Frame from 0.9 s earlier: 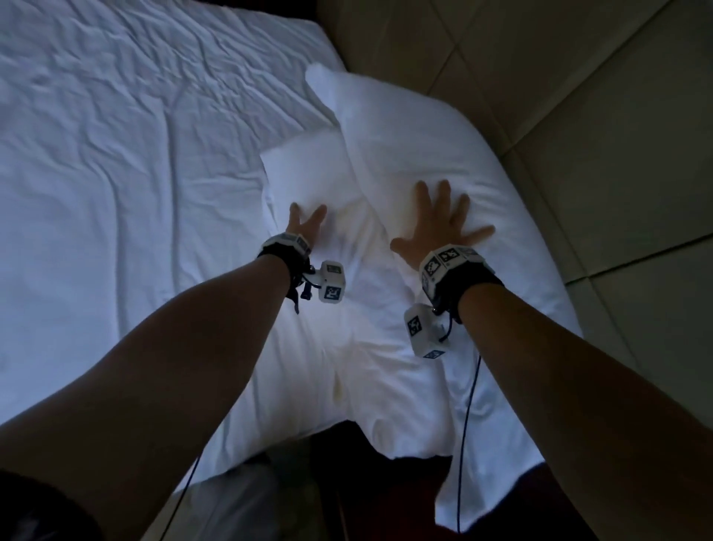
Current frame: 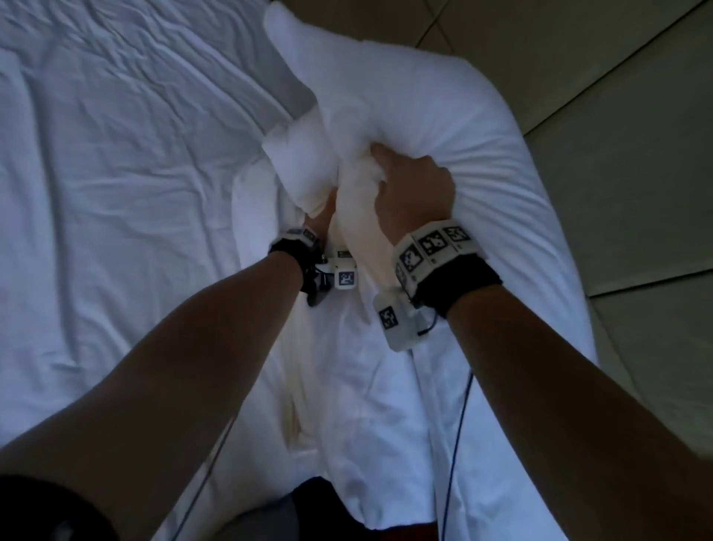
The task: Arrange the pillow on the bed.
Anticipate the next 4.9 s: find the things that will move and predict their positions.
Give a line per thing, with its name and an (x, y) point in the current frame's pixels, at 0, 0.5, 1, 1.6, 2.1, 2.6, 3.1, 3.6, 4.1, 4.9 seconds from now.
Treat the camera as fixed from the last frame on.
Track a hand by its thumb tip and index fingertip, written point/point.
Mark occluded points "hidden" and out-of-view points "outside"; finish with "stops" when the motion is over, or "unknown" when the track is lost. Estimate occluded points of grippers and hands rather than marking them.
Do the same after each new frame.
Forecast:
white pillow: (474, 245) (469, 290) (469, 306) (408, 286) (369, 278) (391, 262) (365, 263) (399, 286) (424, 318) (374, 306)
left hand: (342, 178)/(324, 194) (295, 253)/(290, 206) (427, 78)/(403, 84) (392, 162)/(330, 118) (350, 187)/(300, 155) (351, 124)/(288, 104) (317, 150)/(264, 145) (368, 167)/(314, 146) (483, 299)/(404, 228) (400, 357)/(354, 290)
right hand: (390, 175)/(376, 140) (395, 200)/(392, 182) (491, 214)/(500, 162) (401, 213)/(412, 165) (340, 225)/(357, 186) (366, 158)/(374, 116) (331, 176)/(337, 149) (382, 196)/(392, 171) (447, 335)/(455, 275) (400, 379)/(419, 323)

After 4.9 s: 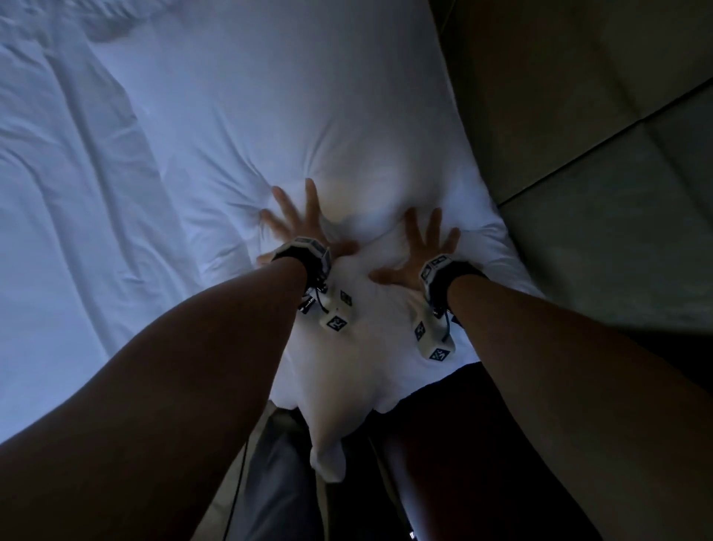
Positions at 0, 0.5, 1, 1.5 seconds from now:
white pillow: (334, 195) (368, 216) (360, 218) (349, 209)
left hand: (369, 245)/(309, 181) (416, 274)/(342, 232) (397, 284)/(331, 231) (372, 274)/(328, 219)
right hand: (369, 267)/(411, 208) (430, 312)/(465, 233) (395, 315)/(439, 240) (401, 294)/(448, 223)

